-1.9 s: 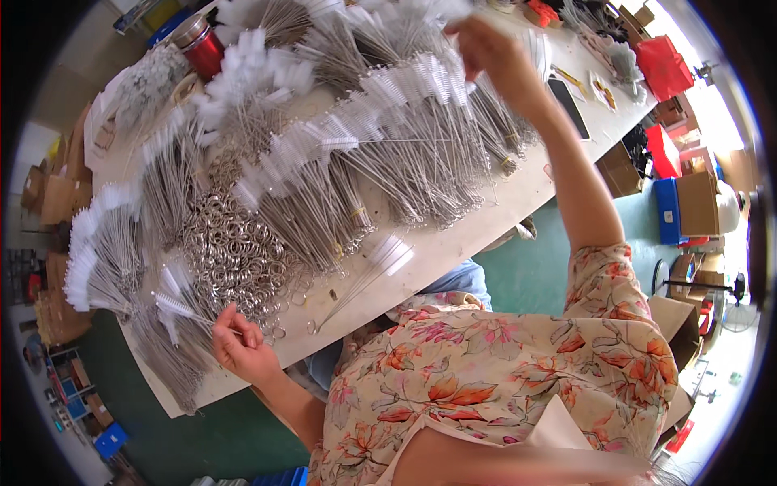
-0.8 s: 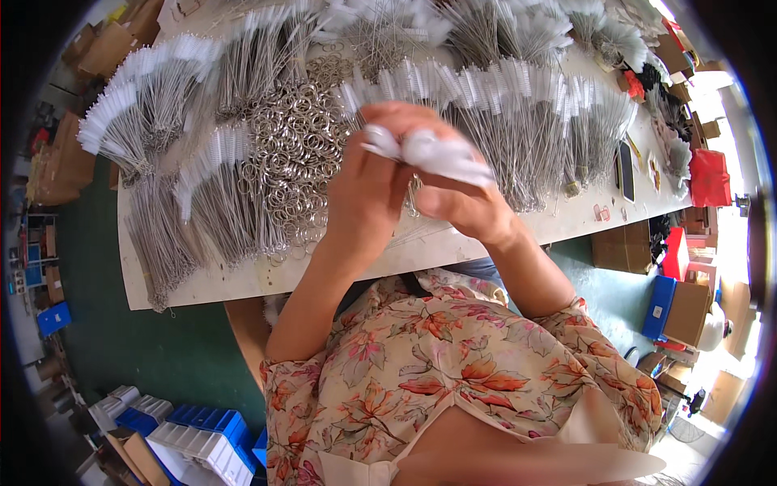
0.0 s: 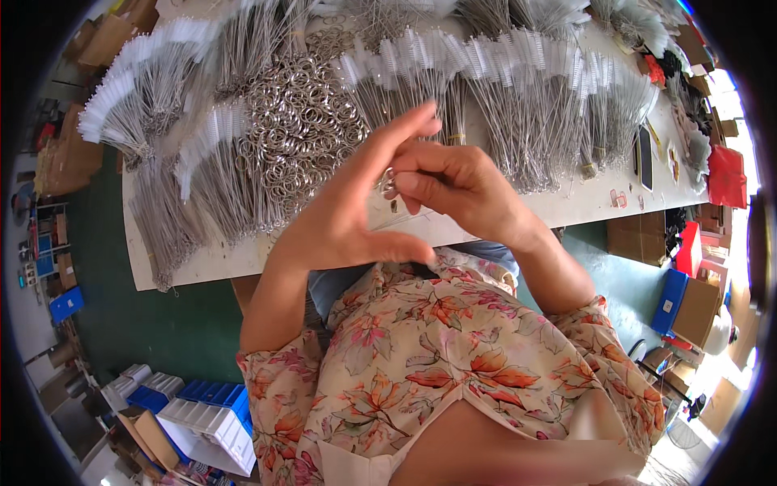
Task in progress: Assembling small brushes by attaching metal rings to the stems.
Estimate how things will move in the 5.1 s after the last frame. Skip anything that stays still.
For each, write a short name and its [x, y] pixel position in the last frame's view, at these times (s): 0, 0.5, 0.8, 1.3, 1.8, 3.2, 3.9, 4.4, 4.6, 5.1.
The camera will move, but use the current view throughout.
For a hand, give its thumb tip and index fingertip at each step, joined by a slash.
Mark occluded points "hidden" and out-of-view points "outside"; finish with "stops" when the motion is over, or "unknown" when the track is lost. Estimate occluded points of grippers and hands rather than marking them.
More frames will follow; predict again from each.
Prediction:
bunch of white-bristled wire brushes: [434, 205] [434, 205] [429, 204] [370, 229] [398, 225] [393, 215] [350, 210] [314, 220] [281, 247] [275, 321]
bunch of white-bristled wire brushes: [395, 182] [550, 224] [516, 227] [383, 231] [392, 181] [376, 183] hidden hidden hidden hidden
metal ring: hidden hidden [355, 225] [365, 224] [370, 197] [363, 178] [327, 182] [296, 191] [246, 237] hidden
left hand: [435, 259]/[436, 138] [406, 245]/[389, 218] [350, 226]/[346, 226] [348, 222]/[364, 205] [350, 211]/[346, 162] [351, 186]/[357, 140] [305, 175]/[309, 173] [257, 190]/[283, 181] [207, 238]/[229, 224] [284, 294]/[283, 294]
right hand: [402, 179]/[393, 188] [494, 226]/[495, 227] [461, 230]/[456, 225] [389, 228]/[384, 229] [403, 184]/[385, 197] [389, 173]/[382, 168] [353, 188]/[348, 183] [312, 228]/[313, 215] [281, 238]/[277, 219] [325, 230]/[324, 228]

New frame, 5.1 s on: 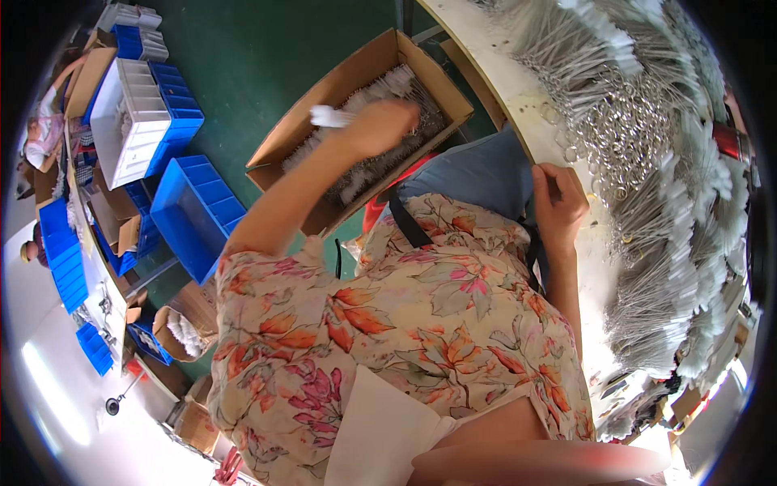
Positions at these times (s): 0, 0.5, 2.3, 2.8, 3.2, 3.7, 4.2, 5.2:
bunch of white-bristled wire brushes: [352, 119] [340, 158] hidden hidden hidden hidden hidden hidden
left hand: [408, 123]/[405, 121] [367, 184]/[367, 178] [394, 157]/[388, 158] outside unknown
right hand: [540, 168]/[542, 168] [546, 179]/[549, 179] [492, 179]/[499, 194] [571, 230]/[571, 220] [641, 293]/[642, 288] [707, 198]/[706, 198] [712, 190]/[706, 200] [704, 251]/[699, 254]

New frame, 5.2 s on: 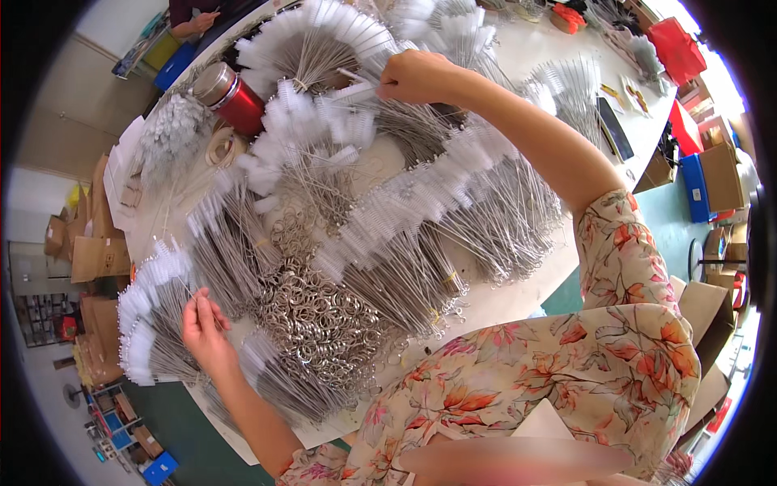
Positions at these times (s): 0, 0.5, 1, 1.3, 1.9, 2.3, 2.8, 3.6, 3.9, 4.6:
bunch of white-bristled wire brushes: [194, 279] [209, 304] [203, 342] [209, 353] [228, 385] [254, 411] [288, 303] [516, 247] [448, 357] [519, 282]
left hand: [199, 297]/[204, 288] [224, 327]/[232, 317] [229, 360]/[237, 350] [235, 372]/[242, 362] [257, 398]/[268, 386] [271, 415]/[280, 405] [338, 321]/[329, 302] [424, 352]/[415, 342] [439, 366]/[429, 359] [380, 302]/[368, 302]
right hand: [388, 90]/[397, 90] [399, 117]/[401, 110] [437, 8]/[433, 10] [476, 44]/[489, 45] [451, 40]/[460, 32] [449, 25]/[455, 25] [312, 274]/[300, 268] [465, 296]/[470, 292] [452, 351]/[453, 351] [481, 319]/[482, 318]

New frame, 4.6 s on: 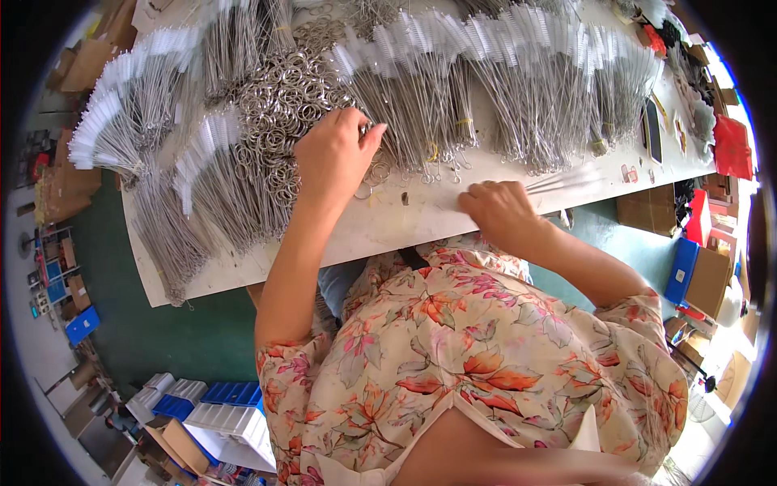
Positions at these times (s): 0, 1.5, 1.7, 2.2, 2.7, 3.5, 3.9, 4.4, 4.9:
bunch of white-bristled wire brushes: [534, 188] [342, 190] [325, 192] [330, 197] [326, 205] [455, 208] [450, 199] stops
metal ring: [364, 129] [322, 208] [317, 190] [319, 195] [316, 201] [382, 226] [372, 218] stops
left hand: [379, 132]/[366, 125] [322, 214]/[302, 181] [317, 201]/[298, 168] [322, 208]/[308, 173] [316, 214]/[302, 178] [151, 236]/[149, 238] [155, 244]/[157, 252] [148, 256]/[151, 258] [214, 190]/[209, 191]
right hand: [479, 210]/[480, 210] [351, 193]/[342, 197] [331, 188]/[327, 195] [338, 198]/[339, 202] [335, 202]/[335, 202] [404, 218]/[397, 216] [408, 180]/[401, 175] [406, 74]/[408, 66] [545, 44]/[535, 36]

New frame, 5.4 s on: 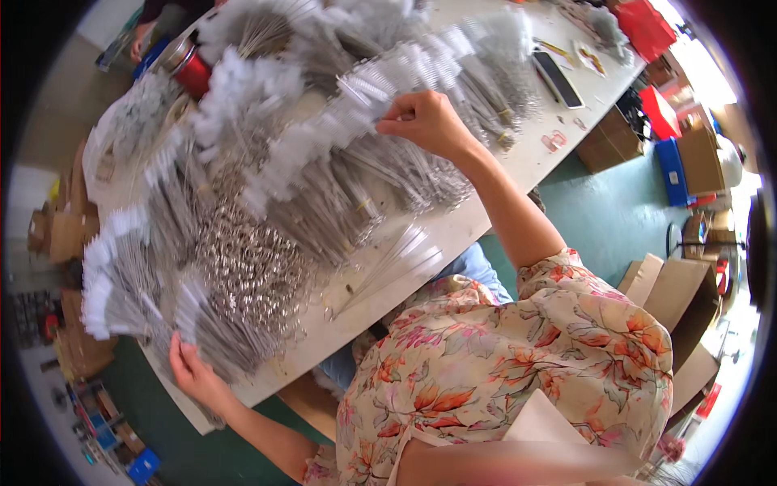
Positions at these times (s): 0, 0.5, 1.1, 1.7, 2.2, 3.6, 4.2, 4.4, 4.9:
bunch of white-bristled wire brushes: [386, 267] [386, 267] [386, 267] hidden hidden [324, 313] [313, 317] [300, 303] [294, 298]
metal ring: [330, 313] [330, 313] hidden hidden hidden [276, 346] [259, 345] [262, 337] [260, 318]
bunch of white-bristled wire brushes: [160, 318] [190, 308] [247, 195] [358, 294] [320, 302] [300, 316] [287, 329] hidden hidden
left hand: [184, 345]/[178, 333] [203, 331]/[209, 317] [302, 231]/[305, 211] [347, 253]/[335, 242] [338, 324]/[303, 278] [294, 334]/[271, 314] [273, 329]/[253, 308] [270, 314]/[264, 302] [258, 304]/[256, 292]
right hand: [389, 115]/[401, 116] [531, 42]/[533, 41] [431, 43]/[411, 56] [329, 187]/[311, 200] [323, 302]/[328, 305] [305, 320]/[304, 321] [295, 323]/[296, 321] [294, 312]/[293, 309] [287, 297]/[287, 295]

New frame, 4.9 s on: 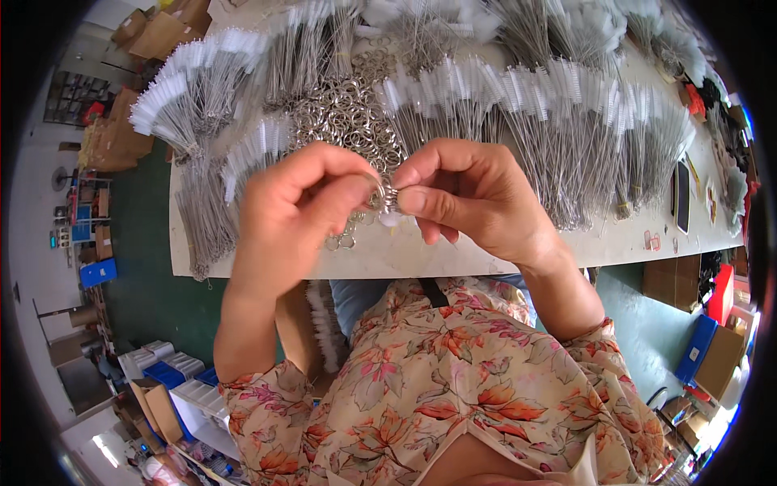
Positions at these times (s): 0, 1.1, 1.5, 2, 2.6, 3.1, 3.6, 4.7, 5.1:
bunch of white-bristled wire brushes: [387, 204] [269, 353] [314, 283] hidden hidden hidden hidden hidden hidden
bunch of white-bristled wire brushes: hidden hidden hidden hidden hidden [288, 46] [276, 50] [214, 188] [225, 189]
bunch of white-bristled wire brushes: hidden hidden hidden hidden hidden outside outside [507, 10] outside
left hand: [361, 182]/[366, 169] [259, 318]/[267, 320] [351, 266]/[347, 262] [271, 305]/[277, 298] [197, 88]/[197, 90] [292, 51]/[285, 60] [275, 71]/[271, 78] [219, 217]/[234, 211] [231, 216]/[247, 207]
right hand: [408, 195]/[403, 194] [375, 262]/[375, 257] [379, 268]/[375, 267] [365, 259]/[364, 254] [492, 146]/[492, 141] outside/[442, 6] outside [515, 28]/[512, 25] outside

